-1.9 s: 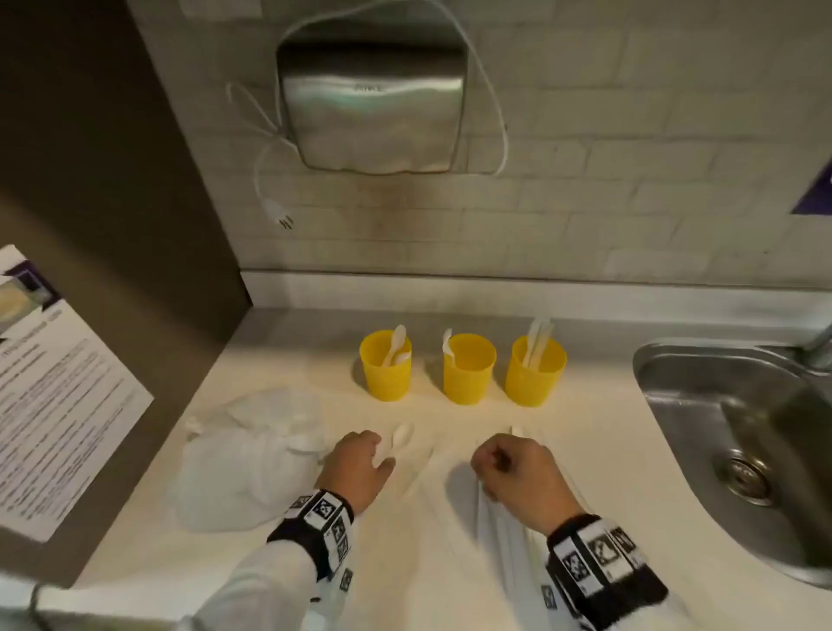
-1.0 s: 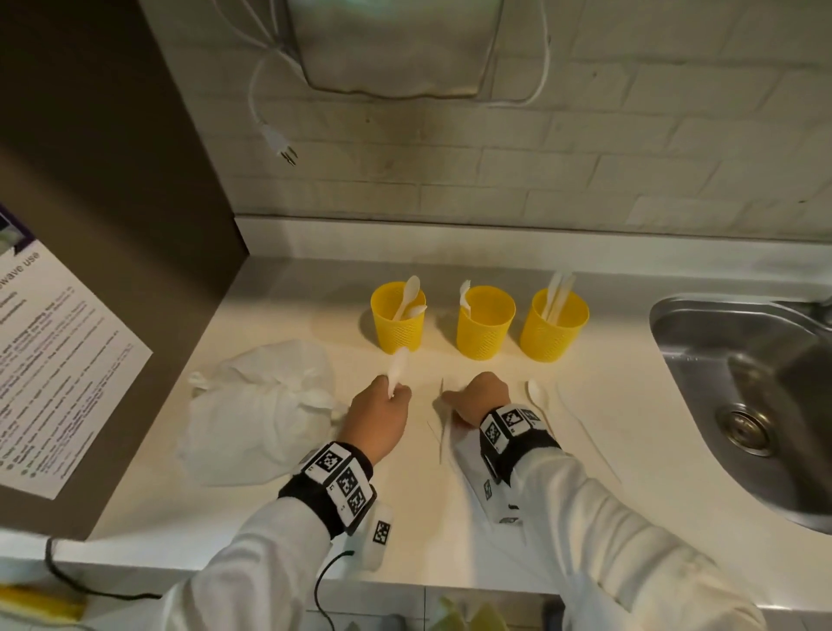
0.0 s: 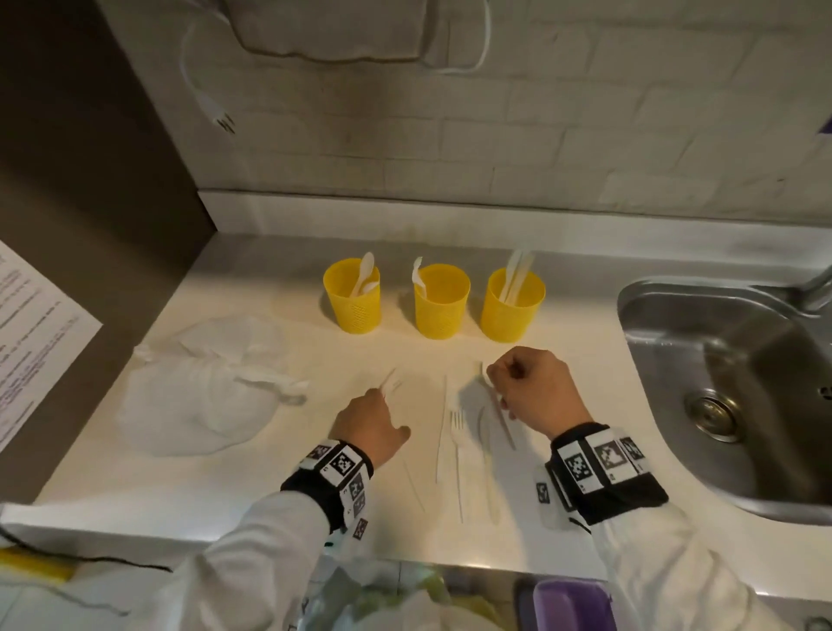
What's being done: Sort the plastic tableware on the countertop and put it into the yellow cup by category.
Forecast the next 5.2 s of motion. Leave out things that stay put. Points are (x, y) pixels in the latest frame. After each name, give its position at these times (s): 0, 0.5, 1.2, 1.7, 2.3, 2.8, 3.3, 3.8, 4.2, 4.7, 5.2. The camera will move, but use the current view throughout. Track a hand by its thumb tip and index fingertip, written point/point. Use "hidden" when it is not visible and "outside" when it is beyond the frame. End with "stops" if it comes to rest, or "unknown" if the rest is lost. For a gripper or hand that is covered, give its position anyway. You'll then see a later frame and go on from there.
bunch of white plastic cutlery: (389, 384) (402, 385) (443, 397) (447, 398) (451, 392) (465, 407) (463, 370) (450, 347) (469, 328) (463, 322) (529, 316)
white plastic spoon: (494, 397) (494, 379) (495, 404) (500, 409) (473, 420) (532, 380) (524, 383) (514, 340) hidden hidden hidden
left hand: (410, 426)/(390, 381) (401, 412)/(391, 410) (444, 435)/(432, 419) (443, 423)/(433, 415) (446, 416)/(442, 425) (462, 449)/(448, 434) (469, 393)/(453, 386) (471, 355)/(483, 366) (507, 321)/(507, 332) (486, 300)/(490, 329) (581, 340)/(571, 315)
right hand: (497, 368)/(501, 382) (499, 402)/(507, 408) (498, 425)/(508, 445) (504, 434)/(513, 438) (490, 435)/(494, 449) (545, 400)/(551, 396) (539, 401)/(543, 401) (518, 367)/(510, 374) (489, 366)/(477, 343) (488, 373)/(495, 336) (538, 319)/(506, 307)

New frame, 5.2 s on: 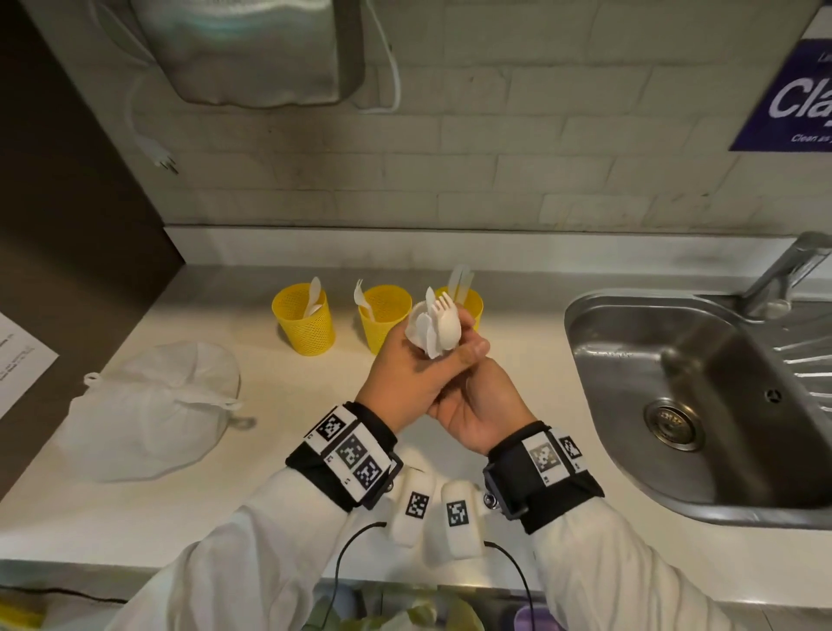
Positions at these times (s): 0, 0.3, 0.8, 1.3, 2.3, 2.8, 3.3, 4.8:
bunch of white plastic cutlery: (434, 328) (416, 323) (396, 302) (364, 287) (347, 284) (351, 287) (353, 296) (361, 295)
white plastic knife: hidden hidden hidden hidden hidden (316, 208) (426, 169) (400, 202)
left hand: (478, 348)/(467, 325) (459, 333)/(453, 316) (422, 321)/(430, 319) (384, 302)/(397, 298) (360, 303)/(375, 295) (364, 307)/(378, 302) (364, 314)/(380, 310) (366, 303)/(376, 281)
right hand: (447, 330)/(419, 321) (452, 337)/(415, 332) (419, 281)/(417, 268) (406, 269)/(401, 252) (374, 241)/(369, 239) (384, 231)/(376, 239) (538, 158)/(524, 158) (515, 202)/(504, 198)

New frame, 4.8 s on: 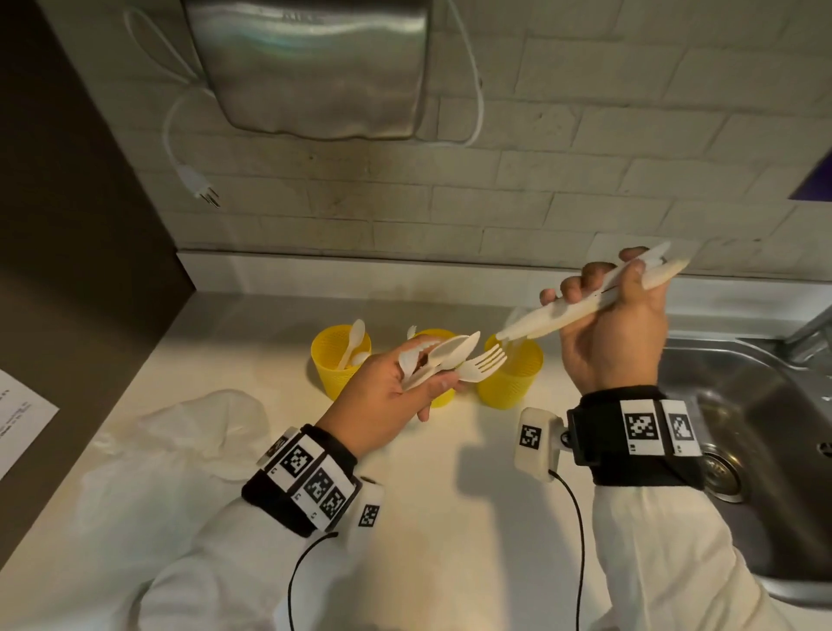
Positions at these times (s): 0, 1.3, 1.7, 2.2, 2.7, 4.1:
bunch of white plastic cutlery: (445, 360) (377, 333) (392, 329) (403, 333) (406, 338) (409, 353)
white plastic knife: (591, 299) (478, 321) (531, 319) (507, 331) stops
left hand: (452, 371)/(461, 345) (400, 338)/(410, 355) (412, 343)/(406, 362) (424, 340)/(433, 353) (421, 344)/(435, 363) (429, 362)/(424, 346)
right hand: (630, 264)/(616, 259) (476, 302)/(474, 312) (522, 307)/(533, 317) (521, 312)/(532, 297) (447, 336)/(427, 320) (455, 320)/(459, 337)

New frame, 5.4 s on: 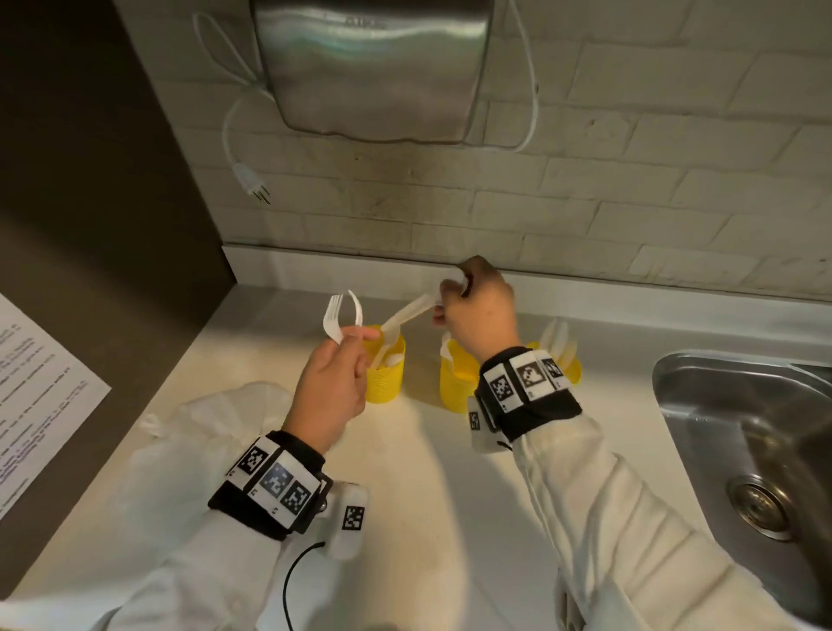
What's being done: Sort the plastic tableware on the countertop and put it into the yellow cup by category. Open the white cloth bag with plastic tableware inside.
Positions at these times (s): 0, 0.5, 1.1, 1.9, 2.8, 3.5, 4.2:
white cloth bag: (195, 455) (195, 455) (195, 455) (195, 455) (195, 455) (195, 455) (203, 484)
bunch of white plastic cutlery: (345, 323) (357, 329) (413, 342) (445, 377) (487, 351) stops
white plastic spoon: (410, 312) (395, 308) (393, 324) (390, 345) stops
left hand: (354, 331)/(376, 339) (361, 331)/(377, 360) (413, 357)/(416, 378) (464, 365)/(471, 396) (468, 384)/(455, 375) (213, 392)/(208, 380) (176, 441)/(186, 436)
right hand: (453, 282)/(449, 282) (383, 319)/(387, 302) (438, 329)/(421, 312) (466, 335)/(461, 332) (485, 336)/(494, 331) (367, 437)/(366, 401) (255, 435)/(281, 404)

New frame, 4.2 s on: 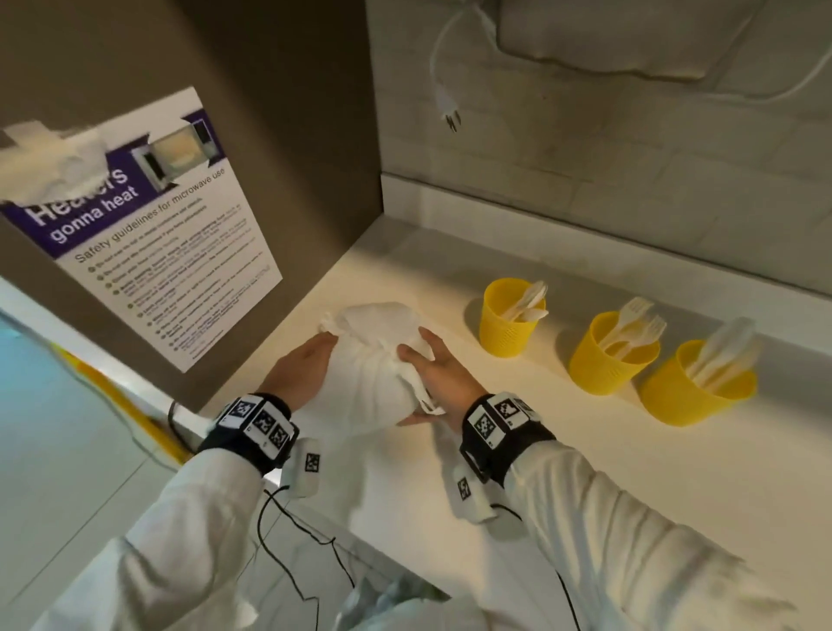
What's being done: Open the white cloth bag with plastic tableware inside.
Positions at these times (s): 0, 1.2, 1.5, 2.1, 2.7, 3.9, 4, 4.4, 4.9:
white cloth bag: (364, 371) (637, 511) (644, 519) (625, 512) (634, 518) (732, 537) (731, 533) (731, 478) (723, 519)
left hand: (332, 333)/(334, 333) (571, 430)/(554, 407) (633, 521)/(604, 473) (565, 461)/(565, 401) (604, 463)/(618, 430) (624, 429)/(609, 408) (600, 434)/(602, 419) (613, 362)/(593, 343) (623, 423)/(578, 335)
right hand: (397, 347)/(417, 328) (673, 511)/(676, 477) (650, 515)/(638, 478) (731, 516)/(727, 469) (716, 515)/(710, 465) (828, 470)/outside outside outside/(803, 401) outside

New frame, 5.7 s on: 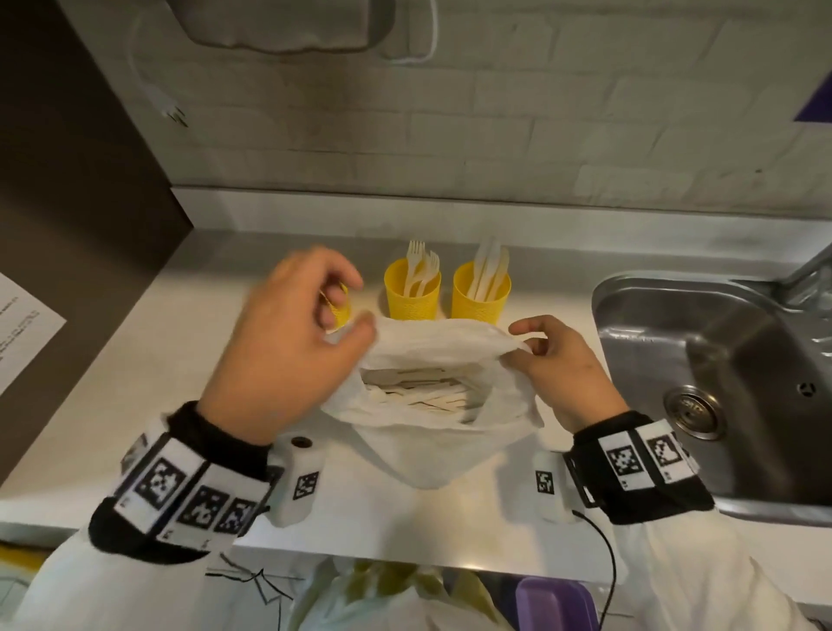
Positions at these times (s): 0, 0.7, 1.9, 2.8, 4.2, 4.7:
white cloth bag: (432, 401) (442, 395) (439, 412) (438, 417) (435, 419) (426, 424)
left hand: (374, 320)/(360, 281) (334, 354)/(342, 335) (357, 378)/(380, 382) (337, 354)/(341, 366) (335, 431)/(354, 401) (349, 354)/(357, 384)
right hand: (502, 349)/(508, 332) (527, 335)/(510, 332) (511, 365)/(492, 363) (523, 372)/(500, 377) (528, 421)/(503, 392) (505, 385)/(496, 403)

